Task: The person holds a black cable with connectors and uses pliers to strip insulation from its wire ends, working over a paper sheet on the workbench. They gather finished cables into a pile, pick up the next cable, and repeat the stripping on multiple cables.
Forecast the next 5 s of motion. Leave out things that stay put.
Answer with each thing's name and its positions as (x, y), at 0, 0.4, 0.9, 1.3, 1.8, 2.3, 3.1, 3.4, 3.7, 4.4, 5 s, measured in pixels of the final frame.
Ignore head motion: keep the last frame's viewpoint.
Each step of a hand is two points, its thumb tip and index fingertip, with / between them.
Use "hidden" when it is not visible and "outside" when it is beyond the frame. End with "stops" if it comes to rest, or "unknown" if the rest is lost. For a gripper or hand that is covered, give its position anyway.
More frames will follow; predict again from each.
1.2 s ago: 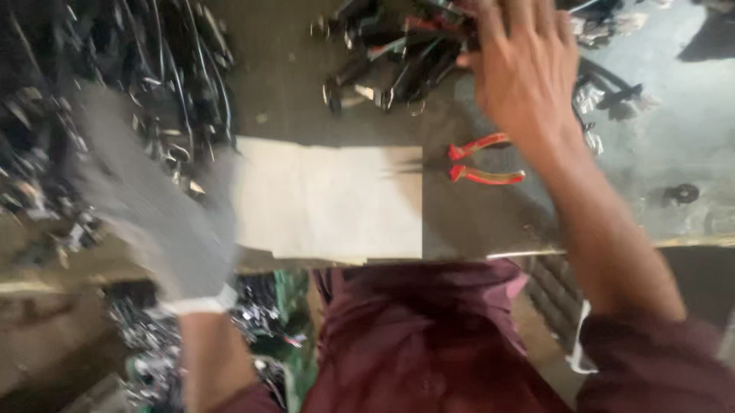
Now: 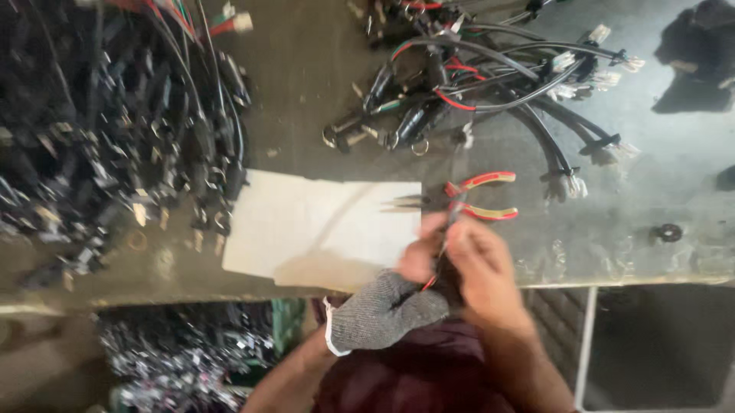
black cable with key switch and connectors: (443, 244) (406, 298) (437, 248) (489, 303) (421, 232) (321, 249) (332, 233) (351, 219) (336, 244) (337, 177) (447, 191)
red and yellow needle-nose pliers: (456, 200) (456, 200) (456, 200) (456, 200) (456, 200) (456, 200) (456, 200) (456, 200) (456, 200) (456, 200) (546, 215)
left hand: (429, 297)/(438, 288) (395, 273)/(409, 260) (437, 290)/(445, 276) (493, 329)/(475, 286) (409, 289)/(431, 287) (404, 268)/(400, 248) (411, 266)/(404, 242) (425, 291)/(433, 252) (421, 310)/(435, 275) (379, 248)/(391, 225) (407, 267)/(428, 245)
right hand: (467, 229)/(439, 231) (415, 332)/(407, 307) (461, 295)/(453, 258) (665, 309)/(624, 320) (469, 252)/(443, 224) (421, 280)/(424, 233) (420, 269)/(416, 249) (422, 277)/(419, 282) (426, 298)/(401, 280) (408, 289)/(428, 220) (502, 226)/(492, 209)

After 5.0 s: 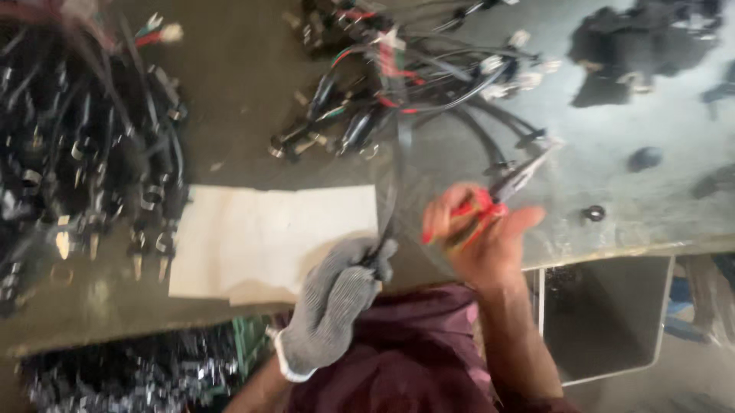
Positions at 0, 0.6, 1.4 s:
black cable with key switch and connectors: (394, 193) (412, 238) (408, 196)
red and yellow needle-nose pliers: (488, 206) (394, 254) (400, 270)
left hand: (362, 272)/(382, 247) (369, 294)/(370, 236) (359, 280)/(346, 240)
right hand: (450, 222)/(441, 206) (376, 250)/(396, 237) (395, 277)/(402, 257)

